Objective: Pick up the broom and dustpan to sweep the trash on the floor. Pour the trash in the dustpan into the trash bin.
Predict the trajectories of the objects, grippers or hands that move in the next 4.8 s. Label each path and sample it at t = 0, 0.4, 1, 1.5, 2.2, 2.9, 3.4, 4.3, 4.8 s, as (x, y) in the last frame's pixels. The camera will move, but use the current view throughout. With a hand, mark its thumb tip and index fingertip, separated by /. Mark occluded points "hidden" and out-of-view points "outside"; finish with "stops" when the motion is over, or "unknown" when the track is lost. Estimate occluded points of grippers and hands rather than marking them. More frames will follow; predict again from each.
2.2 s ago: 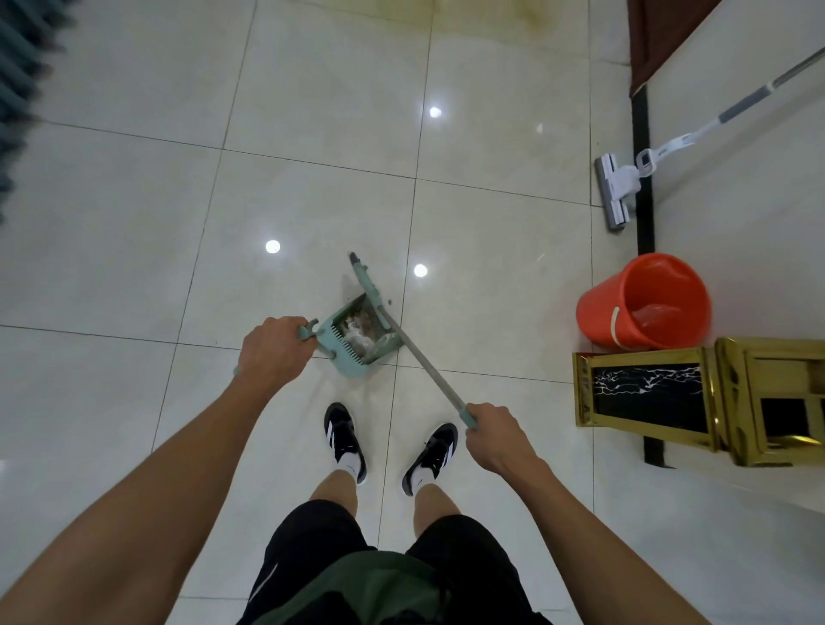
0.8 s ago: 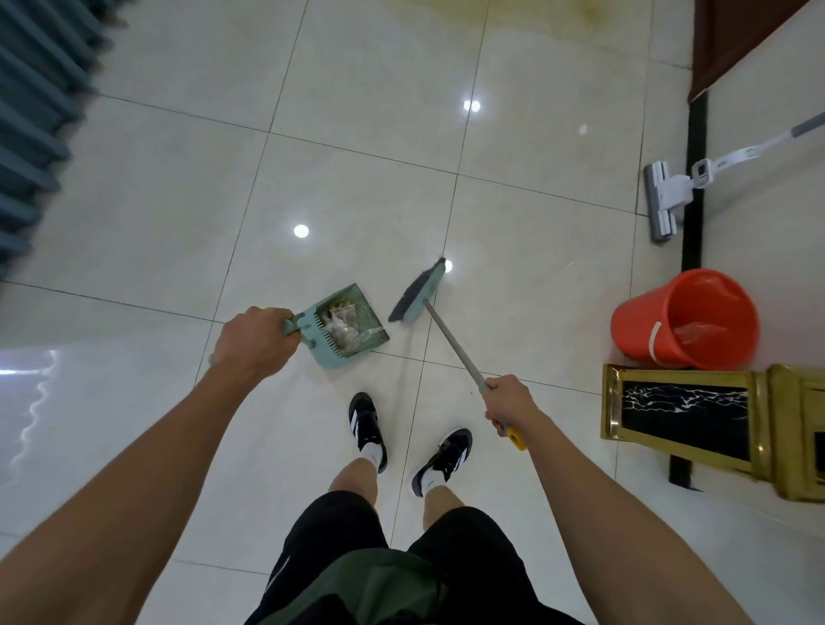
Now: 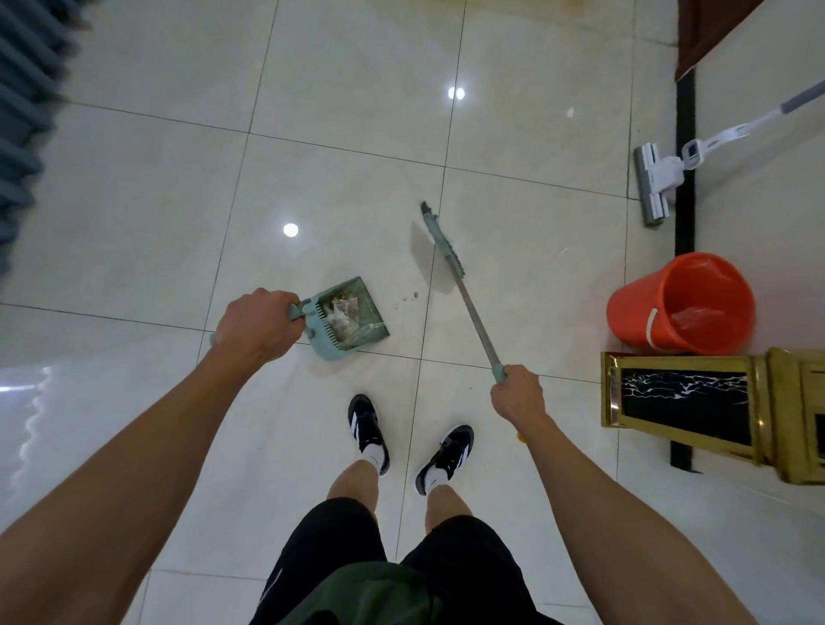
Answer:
green broom with yellow handle tip: (470, 309) (440, 312) (385, 328) (389, 324) (376, 298) (574, 274) (662, 263) (678, 216) (723, 192)
green long-handled dustpan: (343, 318) (328, 313) (324, 328) (296, 332) (299, 325) (495, 252) (601, 215) (630, 120) (674, 69)
clump of crumpled paper and plastic trash: (343, 316) (343, 316) (343, 316) (343, 316) (309, 320) (481, 255) (572, 228) (609, 158) (655, 128)
left hand: (297, 314)/(294, 321) (281, 312)/(280, 320) (268, 326)/(267, 333) (244, 333)/(241, 343) (250, 321)/(250, 327) (454, 222)/(442, 227) (580, 166)/(557, 169) (629, 60)/(610, 55) outside
right hand: (504, 391)/(501, 381) (478, 395)/(477, 391) (455, 407)/(450, 414) (430, 403)/(429, 395) (434, 379)/(429, 384) (590, 357)/(587, 361) (654, 343)/(649, 345) (623, 296)/(619, 301) (636, 276)/(634, 281)

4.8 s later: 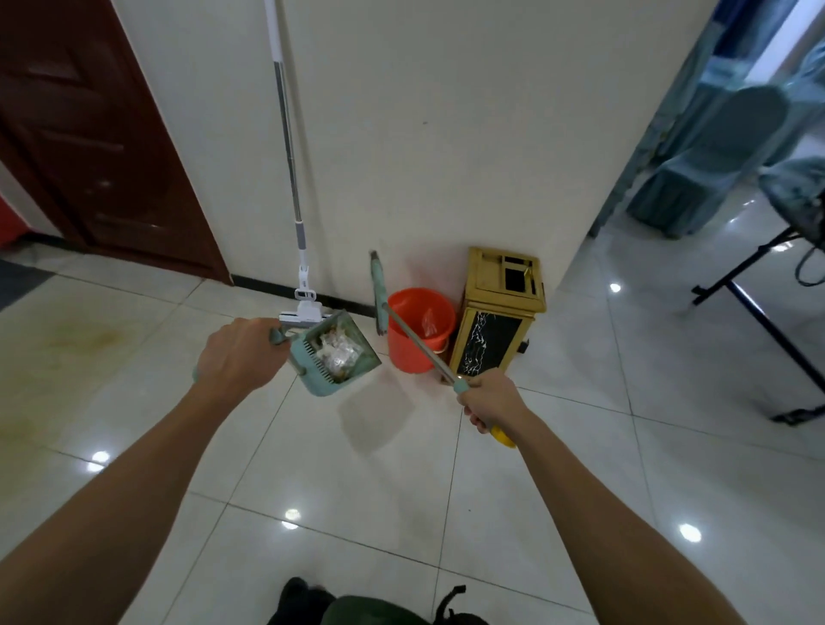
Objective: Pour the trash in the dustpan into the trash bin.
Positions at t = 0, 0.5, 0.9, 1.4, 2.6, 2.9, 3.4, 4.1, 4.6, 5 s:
green broom with yellow handle tip: (420, 344) (393, 324) (393, 321) (394, 298) (396, 284) stops
green long-handled dustpan: (334, 353) (299, 298) (311, 271) (327, 247) (342, 225) (351, 227) (360, 234) (364, 223) (367, 220) (367, 234)
clump of crumpled paper and plastic trash: (338, 352) (310, 300) (321, 274) (335, 252) (353, 239) (360, 239) (364, 249) (368, 245) (368, 245) (368, 260)
left hand: (278, 337)/(272, 350) (252, 278)/(244, 285) (269, 257)/(261, 262) (294, 240)/(290, 244) (328, 251)/(331, 253) (337, 258)/(343, 262) (342, 269)/(348, 272) (350, 257)/(355, 262) (346, 263)/(347, 271) (340, 280)/(339, 282)
right hand: (466, 403)/(466, 402) (413, 390)/(417, 393) (403, 382)/(408, 385) (403, 358)/(404, 360) (393, 339)/(397, 342) (394, 343)/(400, 344) stops

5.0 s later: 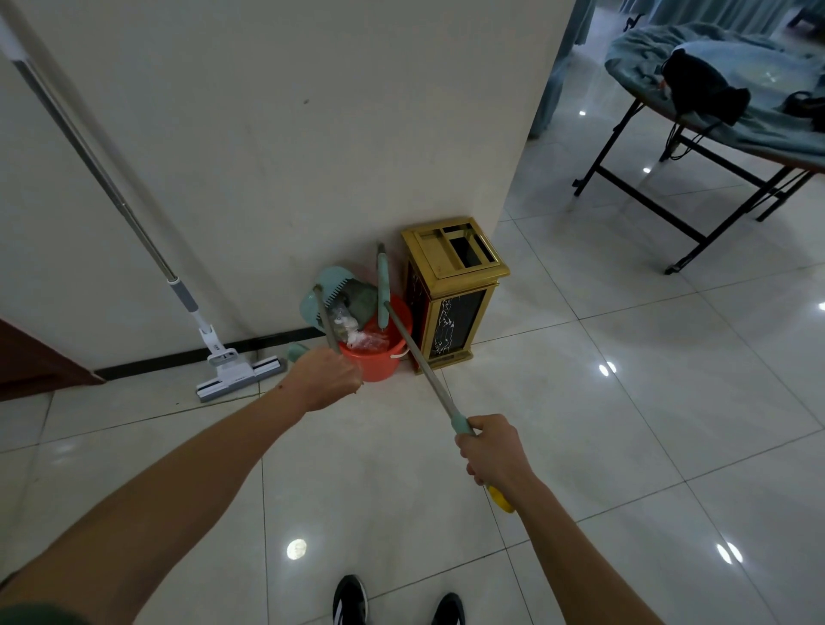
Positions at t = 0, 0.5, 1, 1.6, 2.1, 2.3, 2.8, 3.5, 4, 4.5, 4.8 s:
green broom with yellow handle tip: (420, 358) (427, 360) (426, 365) (431, 366) (423, 363) (424, 373) (430, 379) (403, 380) (323, 439) (299, 432) (284, 373)
green long-handled dustpan: (338, 300) (340, 301) (345, 307) (349, 307) (341, 306) (342, 311) (347, 313) (318, 344) (251, 448) (240, 436) (246, 381)
left hand: (333, 376)/(333, 379) (340, 371)/(340, 376) (338, 386)/(335, 392) (344, 385)/(341, 388) (338, 374)/(340, 386) (338, 399)/(338, 402) (348, 400)/(347, 402) (286, 394)/(289, 381) (215, 496)/(218, 489) (222, 462)/(225, 453) (232, 399)/(231, 393)
right hand: (462, 435)/(465, 423) (470, 439)/(470, 427) (467, 444)/(468, 429) (472, 446)/(471, 433) (463, 439)/(462, 429) (464, 449)/(462, 445) (466, 456)/(467, 452) (448, 450)/(447, 445) (388, 475)/(392, 485) (343, 442)/(351, 452) (323, 376)/(324, 382)

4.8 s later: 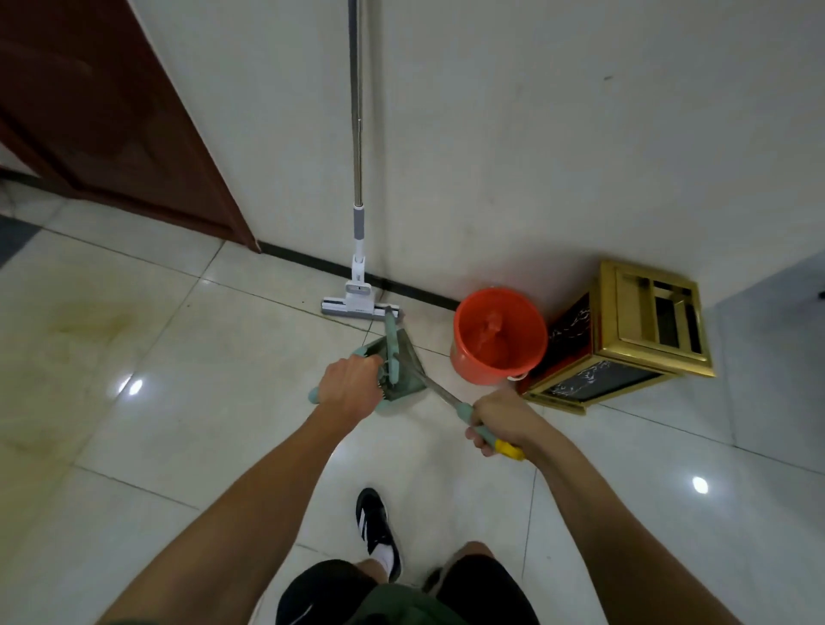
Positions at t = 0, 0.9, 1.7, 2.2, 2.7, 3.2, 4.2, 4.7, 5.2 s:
green broom with yellow handle tip: (438, 390) (460, 274) (432, 263) (432, 270) (431, 293) (434, 292) (434, 289) stops
green long-handled dustpan: (394, 369) (410, 331) (408, 327) (410, 329) (410, 330) (410, 329) (413, 325) (412, 323) (412, 334)
left hand: (375, 380)/(376, 372) (420, 291)/(419, 289) (417, 295)/(419, 279) (423, 312)/(433, 284) (424, 320)/(440, 300) (432, 324)/(441, 308) (456, 286)/(449, 283) (435, 282)/(441, 269) (445, 277)/(446, 272)
right hand: (477, 420)/(473, 425) (473, 262)/(477, 278) (433, 254)/(441, 265) (437, 274)/(444, 287) (439, 285)/(447, 298) (447, 278)/(450, 297) (481, 263)/(486, 252) (474, 241)/(469, 244) (476, 236)/(472, 246)

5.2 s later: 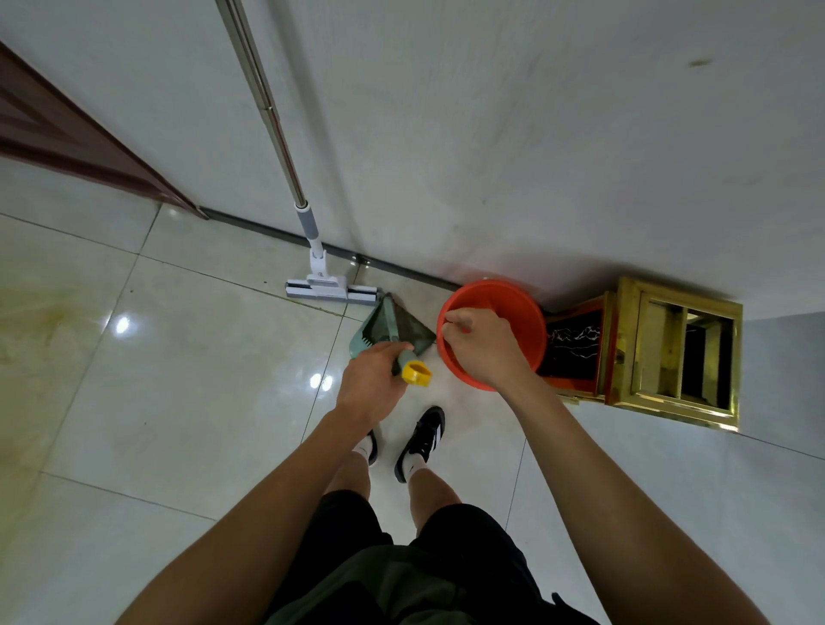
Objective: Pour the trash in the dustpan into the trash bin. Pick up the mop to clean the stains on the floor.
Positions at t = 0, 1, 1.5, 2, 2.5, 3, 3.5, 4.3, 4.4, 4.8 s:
green broom with yellow handle tip: (397, 340) (398, 346) (392, 332) (402, 358) stops
green long-handled dustpan: (389, 332) (392, 348) (405, 344) (397, 351) stops
white sponge mop with metal pole: (308, 223) (308, 223) (308, 223) (308, 223) (298, 211) (282, 210) (262, 248) (69, 497) (14, 566) outside
left hand: (408, 364)/(410, 349) (398, 372)/(403, 364) (424, 372)/(409, 345) (314, 261)/(308, 239) (268, 106)/(257, 78) (262, 112)/(262, 111) (203, 195)/(208, 198) outside outside outside
right hand: (450, 323)/(444, 326) (455, 337)/(455, 337) (459, 313)/(453, 300) (392, 235)/(394, 216) (224, 22)/outside outside (95, 131)/(104, 106) outside outside outside

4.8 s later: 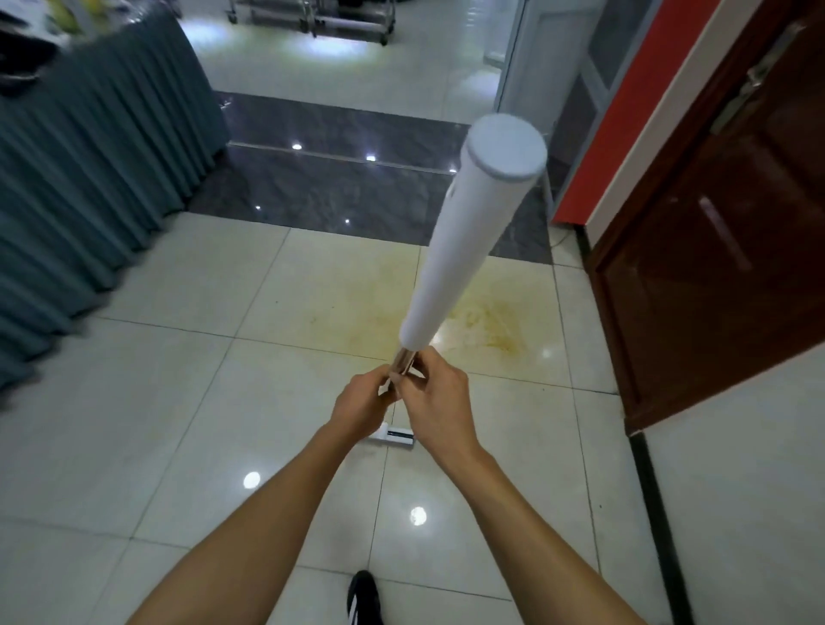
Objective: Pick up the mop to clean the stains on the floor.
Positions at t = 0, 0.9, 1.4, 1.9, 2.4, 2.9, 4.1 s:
white sponge mop with metal pole: (393, 383) (375, 486) (366, 500) (361, 520) (369, 507) (335, 447) (251, 265)
left hand: (394, 387)/(404, 382) (378, 509)/(381, 482) (385, 582)/(403, 555) outside/(388, 623) (417, 613)/(413, 606) (387, 522)/(383, 520) (288, 281)/(285, 280)
right hand: (395, 375)/(396, 361) (415, 553)/(388, 535) outside/(423, 613) outside outside (429, 619)/(425, 609) (310, 290)/(309, 291)

